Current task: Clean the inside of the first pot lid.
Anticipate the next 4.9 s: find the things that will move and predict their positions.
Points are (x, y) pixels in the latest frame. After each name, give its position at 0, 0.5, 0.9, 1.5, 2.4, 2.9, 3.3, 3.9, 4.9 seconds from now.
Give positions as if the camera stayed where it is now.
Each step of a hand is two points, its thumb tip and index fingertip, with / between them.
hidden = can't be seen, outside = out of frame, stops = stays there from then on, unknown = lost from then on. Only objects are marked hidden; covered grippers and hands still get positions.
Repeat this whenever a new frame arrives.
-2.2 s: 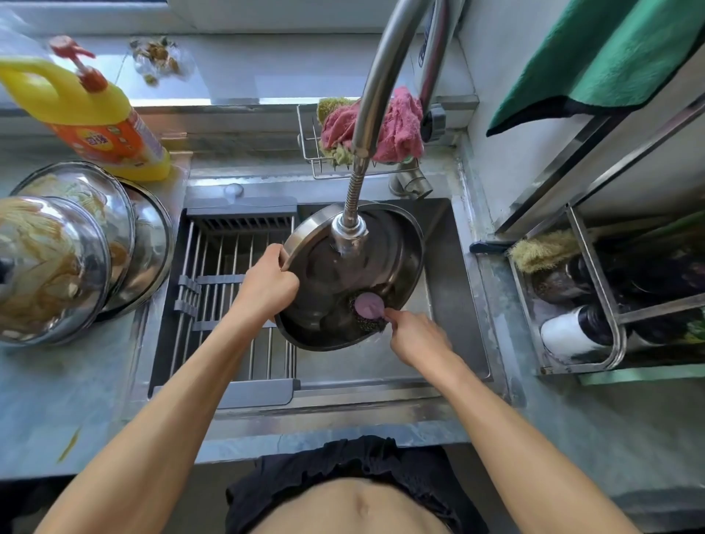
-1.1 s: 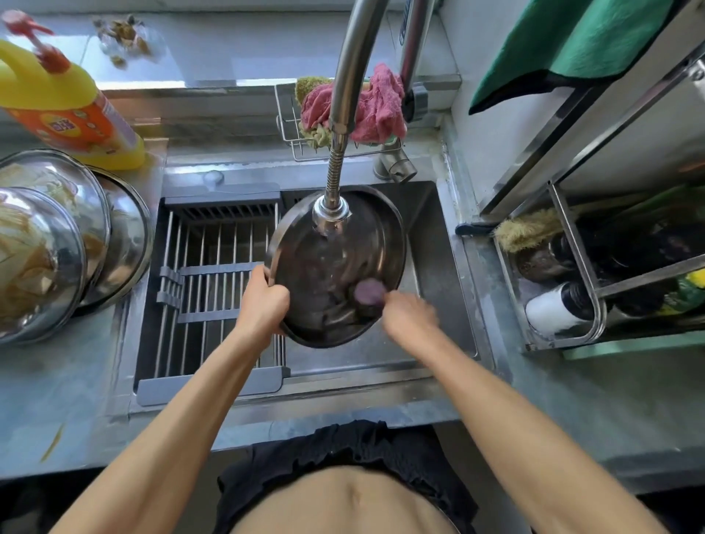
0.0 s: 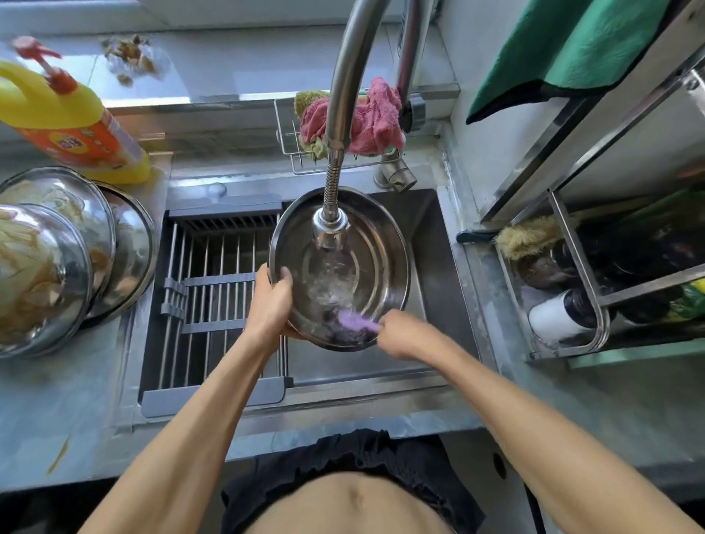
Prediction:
deep steel pot lid with black knob: (339, 270) (365, 292) (339, 277) (354, 286) (378, 291) (375, 271) (355, 268) (384, 297) (356, 296)
purple-handled steel wool scrubber: (355, 322) (319, 259) (389, 283) (367, 243) (422, 241) (414, 232) (406, 275) (458, 241) (415, 254)
left hand: (286, 268)/(288, 265) (293, 271)/(311, 289) (279, 257)/(278, 258) (291, 273)/(289, 274) (323, 310)/(348, 317) (333, 309)/(348, 307) (305, 285)/(300, 264) (340, 296)/(325, 289) (290, 281)/(304, 285)
right hand: (386, 335)/(382, 338) (369, 269)/(345, 249) (413, 291)/(413, 285) (399, 260)/(391, 249) (448, 283)/(452, 290) (436, 275)/(444, 248) (418, 313)/(428, 311) (443, 288)/(451, 282) (411, 274)/(412, 295)

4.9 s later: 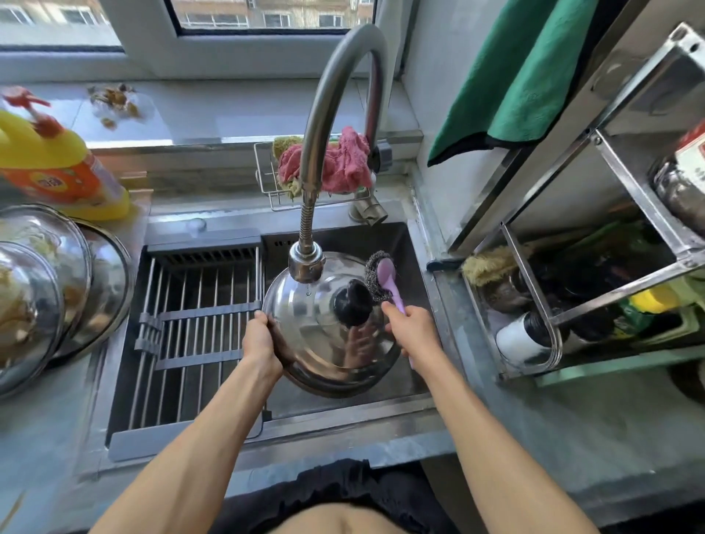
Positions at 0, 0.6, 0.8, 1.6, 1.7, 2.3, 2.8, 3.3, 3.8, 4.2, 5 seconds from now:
deep steel pot lid with black knob: (333, 324) (323, 317) (327, 311) (324, 320) (324, 320) (324, 328) (313, 310) (299, 310) (317, 313) (314, 312) (309, 314)
purple-handled steel wool scrubber: (388, 282) (389, 282) (396, 281) (394, 319) (394, 316) (385, 286) (396, 280) (388, 297) (389, 309) (374, 288) (343, 242)
left hand: (268, 311)/(282, 315) (260, 310)/(296, 315) (274, 296)/(295, 316) (266, 308)/(296, 320) (264, 314)/(296, 320) (283, 286)/(294, 305) (252, 318)/(263, 314) (231, 313)/(251, 304) (271, 283)/(284, 291) (281, 258)/(295, 269) (269, 268)/(288, 287)
right hand: (385, 302)/(386, 321) (365, 296)/(372, 310) (367, 310)/(376, 317) (376, 314)/(373, 320) (374, 316)/(369, 325) (357, 328)/(379, 313) (396, 309)/(394, 313) (393, 321)/(390, 330) (400, 324)/(398, 340) (381, 285)/(392, 270) (362, 238)/(373, 242)

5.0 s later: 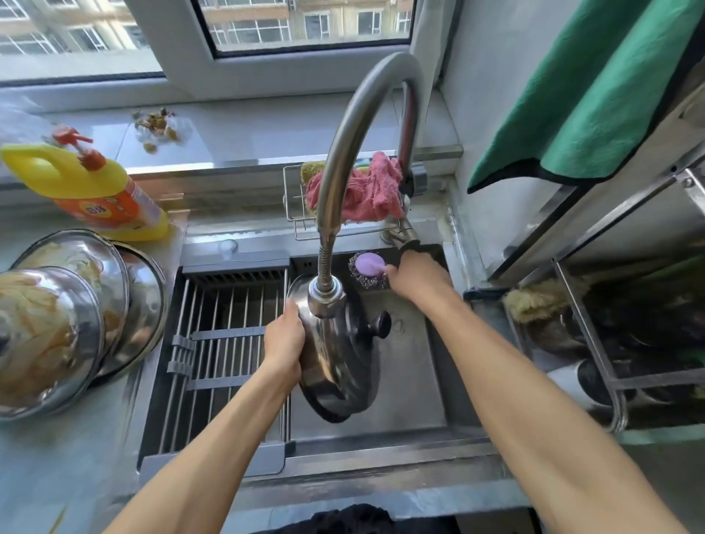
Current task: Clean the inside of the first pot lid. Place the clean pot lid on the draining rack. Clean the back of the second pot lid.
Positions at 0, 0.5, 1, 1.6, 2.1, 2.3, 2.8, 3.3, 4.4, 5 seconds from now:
deep steel pot lid with black knob: (336, 347) (334, 349) (288, 370) (237, 368) (159, 342) (170, 351) (164, 349) (158, 347) (167, 346) (167, 346)
purple-handled steel wool scrubber: (373, 269) (418, 345) (380, 427) (289, 350) (245, 339) (206, 317) (173, 298) (172, 293) (44, 259) (126, 241)
sauce-smeared domed steel lid: (31, 341) (31, 341) (31, 341) (31, 341) (31, 341) (31, 341) (31, 341) (31, 341) (55, 335) (8, 282)
left hand: (296, 297)/(315, 317) (270, 323)/(292, 338) (217, 373)/(239, 369) (225, 454)/(179, 378) (176, 392)/(94, 358) (188, 417)/(128, 353) (121, 359)/(135, 326) (118, 357)/(127, 333) outside outside
right hand: (394, 265)/(406, 269) (424, 363)/(433, 383) (366, 379)/(369, 399) (268, 349)/(267, 341) (230, 360)/(234, 370) (179, 340)/(188, 352) (148, 339)/(152, 338) (154, 313)/(163, 327) (51, 290)/(83, 308) (139, 277)/(134, 294)

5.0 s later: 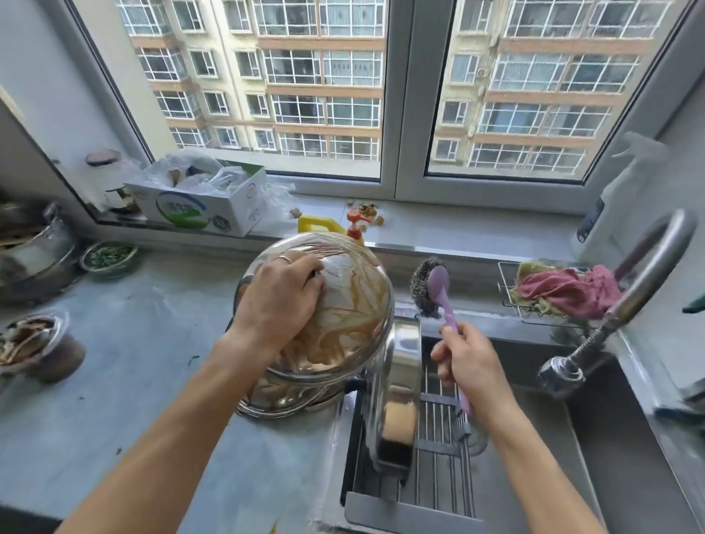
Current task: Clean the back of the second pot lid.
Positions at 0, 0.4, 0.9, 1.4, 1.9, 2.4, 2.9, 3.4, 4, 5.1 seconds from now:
purple-handled steel wool scrubber: (441, 297) (522, 481) (594, 465) (612, 475) (596, 461) (644, 473) outside outside (537, 436) (389, 251)
sauce-smeared domed steel lid: (315, 307) (438, 361) (485, 449) (487, 464) (471, 429) (506, 449) (611, 509) (623, 526) (658, 507) (658, 507)
left hand: (318, 275)/(320, 267) (498, 339)/(499, 336) (601, 454)/(609, 438) (578, 457)/(563, 447) (435, 427)/(455, 428) (471, 472)/(490, 459) (578, 512)/(608, 505) (578, 482)/(586, 489) (500, 414)/(509, 416) (353, 246)/(356, 212)
right hand: (443, 325)/(434, 337) (504, 433)/(491, 434) (596, 490)/(596, 496) (600, 482)/(591, 471) (590, 470)/(563, 462) (643, 506)/(623, 491) outside outside (568, 468)/(574, 497) (391, 260)/(383, 267)

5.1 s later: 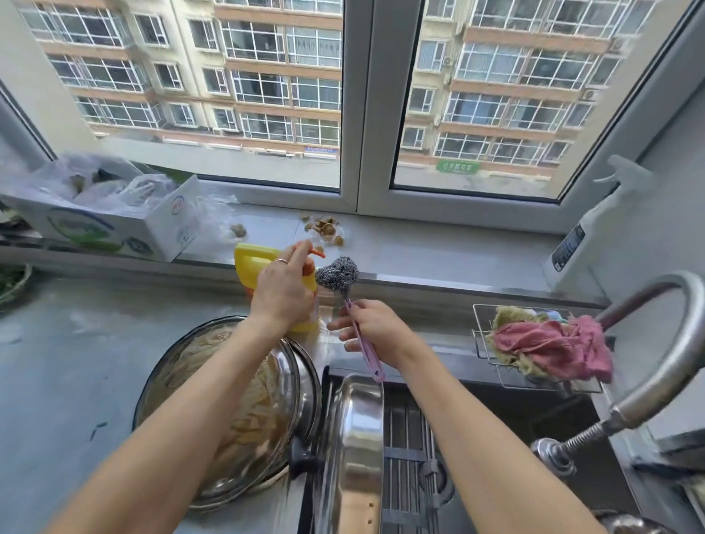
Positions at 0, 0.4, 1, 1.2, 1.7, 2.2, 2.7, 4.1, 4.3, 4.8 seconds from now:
purple-handled steel wool scrubber: (346, 295) (333, 292) (343, 284) (372, 285) outside outside outside (592, 502) (562, 515) (528, 414)
sauce-smeared domed steel lid: (630, 524) (630, 524) (630, 524) (630, 524) (630, 524) (630, 524) (531, 511) (474, 517) (465, 516) (463, 499)
left hand: (302, 291)/(305, 245) (296, 289)/(305, 240) (294, 288)/(300, 241) (300, 286)/(307, 272) (450, 471)/(468, 472) outside (531, 523)/outside (488, 475)/(501, 504) (473, 477)/(486, 498) (461, 474)/(477, 485)
right hand: (348, 308)/(339, 315) (330, 312)/(324, 312) (340, 306)/(332, 306) (371, 306)/(359, 307) outside outside outside outside/(592, 500) outside/(571, 531) (557, 399)/(561, 376)

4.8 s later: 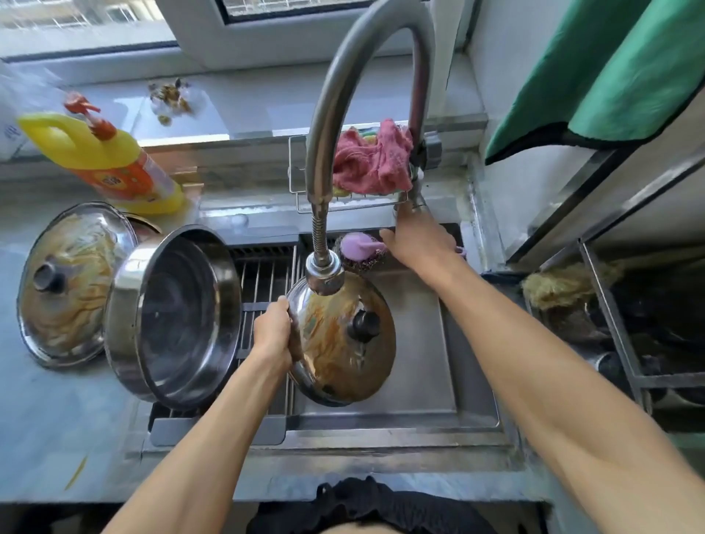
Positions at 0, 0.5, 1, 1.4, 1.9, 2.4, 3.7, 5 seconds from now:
purple-handled steel wool scrubber: (366, 248) (369, 230) (357, 293) (391, 296) (354, 299) (347, 306) (376, 303) (356, 338)
sauce-smeared domed steel lid: (342, 337) (349, 338) (346, 338) (353, 337) (343, 349) (331, 352) (335, 337) (329, 325)
left hand: (291, 308)/(298, 312) (296, 310)/(298, 315) (301, 304)/(309, 318) (306, 286)/(318, 317) (297, 305)/(307, 318) (290, 289)/(301, 300) (297, 296)/(308, 324) (286, 310)/(297, 335)
right hand: (390, 227)/(403, 205) (399, 214)/(407, 216) (376, 312)/(360, 302) (409, 316)/(394, 302) (387, 322)/(365, 296) (378, 316)/(353, 294) (389, 319)/(378, 314) (379, 359)/(363, 339)

